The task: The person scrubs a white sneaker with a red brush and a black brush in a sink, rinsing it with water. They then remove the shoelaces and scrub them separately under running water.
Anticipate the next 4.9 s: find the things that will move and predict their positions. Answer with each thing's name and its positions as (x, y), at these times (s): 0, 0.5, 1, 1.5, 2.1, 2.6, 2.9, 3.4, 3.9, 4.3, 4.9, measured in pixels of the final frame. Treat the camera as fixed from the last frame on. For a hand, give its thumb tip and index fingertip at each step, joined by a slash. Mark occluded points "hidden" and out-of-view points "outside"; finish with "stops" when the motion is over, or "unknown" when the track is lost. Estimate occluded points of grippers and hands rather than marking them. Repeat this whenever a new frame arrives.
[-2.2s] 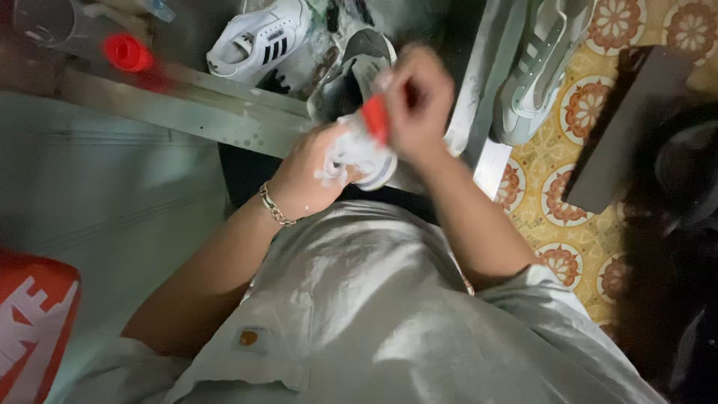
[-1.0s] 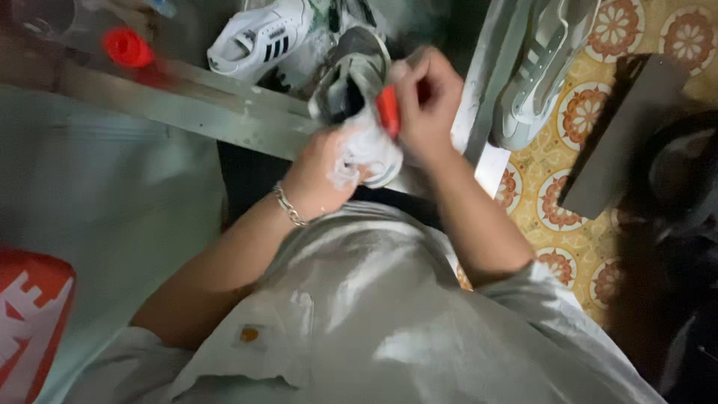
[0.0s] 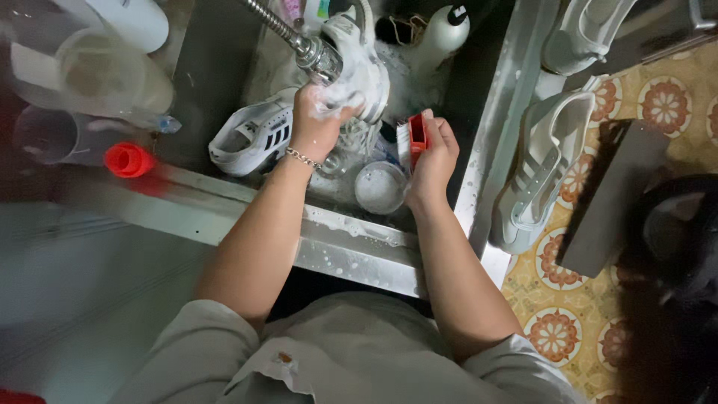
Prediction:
white and grey sneaker: (357, 62) (354, 85) (370, 141) (359, 188) (361, 183) (351, 172) (346, 171) (346, 173) (348, 179) (337, 166) (340, 165)
red scrub brush: (413, 139) (428, 135) (433, 130) (396, 218) (414, 210) (370, 248) (368, 242) (366, 243) (396, 197) (354, 251) (349, 253)
left hand: (363, 105)/(356, 92) (361, 122)/(341, 93) (369, 193)/(360, 151) (381, 245)/(382, 229) (393, 242)/(381, 230) (372, 238)/(363, 238) (371, 239)/(368, 227) (378, 238)/(368, 231) (381, 244)/(363, 222) (361, 236)/(364, 223) (358, 234)/(363, 214)
right hand: (431, 116)/(421, 133) (448, 112)/(437, 127) (456, 106)/(442, 129) (410, 186)/(420, 206) (428, 187)/(434, 212) (396, 208)/(402, 230) (400, 204)/(403, 225) (382, 209)/(393, 232) (406, 179)/(411, 208) (373, 210)/(386, 227) (377, 207)/(384, 223)

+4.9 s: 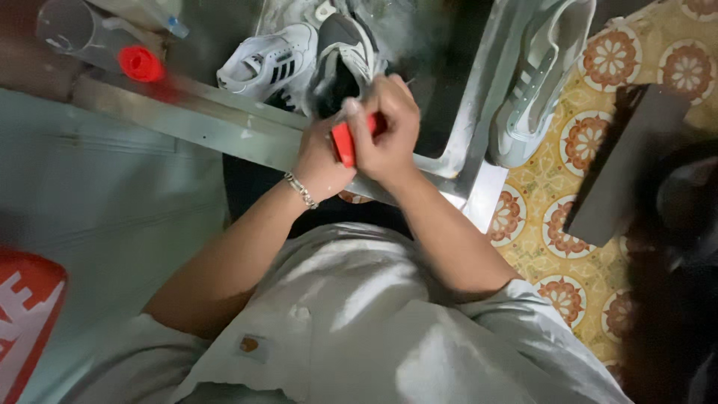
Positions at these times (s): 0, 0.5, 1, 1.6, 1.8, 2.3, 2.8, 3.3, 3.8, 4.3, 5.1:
white and grey sneaker: (343, 72) (343, 83) (346, 94) (314, 123) (310, 121) (352, 149) (349, 167) (349, 163) (361, 158) (369, 155) (360, 158)
red scrub brush: (348, 140) (363, 107) (387, 78) (406, 77) (412, 77) (428, 77) (382, 128) (370, 136) (397, 100) (409, 87) (388, 109)
left hand: (360, 145)/(365, 126) (362, 148)/(365, 126) (362, 158)/(354, 123) (338, 181)/(346, 156) (331, 170)/(328, 164) (385, 158)/(349, 137) (390, 158)/(378, 136) (388, 155)/(371, 146) (398, 163)/(375, 143) (398, 164)/(369, 146) (392, 161)/(376, 145)
right hand: (375, 91)/(382, 112) (378, 82)/(383, 109) (401, 47)/(411, 78) (373, 126)/(382, 130) (371, 140)/(374, 134) (427, 90)/(434, 54) (411, 81)/(418, 107) (392, 92)/(404, 117) (404, 77)/(411, 102) (413, 60)/(426, 89) (399, 73)/(411, 101)

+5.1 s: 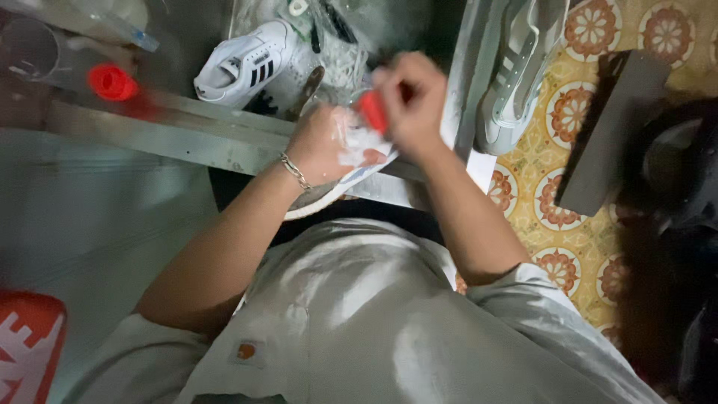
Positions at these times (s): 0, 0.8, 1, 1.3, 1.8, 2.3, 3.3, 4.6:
white and grey sneaker: (348, 159) (285, 136) (276, 140) (273, 140) (270, 139) (270, 135) (268, 138) (314, 14)
red scrub brush: (371, 111) (377, 84) (379, 79) (381, 71) stops
left hand: (380, 160)/(362, 145) (316, 167)/(303, 170) (308, 168)/(302, 177) (319, 169)/(304, 170) (317, 167)/(305, 169) (326, 169)/(308, 162) (323, 167)/(304, 166) (330, 66)/(302, 18)
right hand: (379, 73)/(394, 101) (313, 24)/(291, 3) outside outside outside outside outside (338, 3)/(319, 35)

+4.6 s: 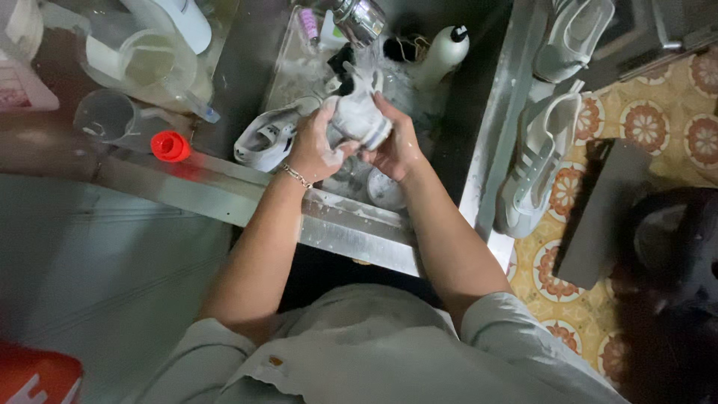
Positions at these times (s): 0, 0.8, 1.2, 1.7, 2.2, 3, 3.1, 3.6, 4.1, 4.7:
white and grey sneaker: (357, 103) (397, 18) (397, 15) (367, 44) (332, 54) (356, 86) stops
white shoelaces: hidden hidden hidden hidden hidden (424, 90) (425, 86) (389, 91) (387, 78) (391, 79)
left hand: (366, 146)/(346, 106) (383, 68)/(368, 85) (388, 48)/(369, 95) (389, 72)/(364, 73) (384, 65)/(360, 57) (394, 112)/(394, 113) (393, 97)/(390, 104) (386, 61)/(396, 74) (360, 48)/(362, 41) (393, 70)/(396, 74)
right hand: (378, 97)/(356, 118) (391, 76)/(409, 53) (396, 73)/(408, 54) (390, 124)/(391, 129) (372, 150)/(373, 146) (450, 86)/(458, 56) (461, 81)/(469, 56) (405, 88)/(392, 93) (408, 95)/(415, 105) (405, 81)/(404, 80)

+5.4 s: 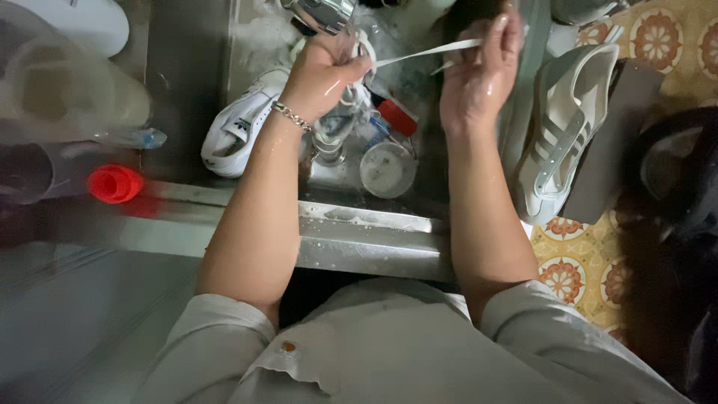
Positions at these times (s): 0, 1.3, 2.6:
white shoelaces: (370, 62) (369, 58) (340, 63)
left hand: (375, 56)/(348, 79) (290, 55)/(288, 54) (341, 42)/(351, 39)
right hand: (499, 22)/(501, 6) (463, 29)/(456, 28) (341, 70)/(335, 48)

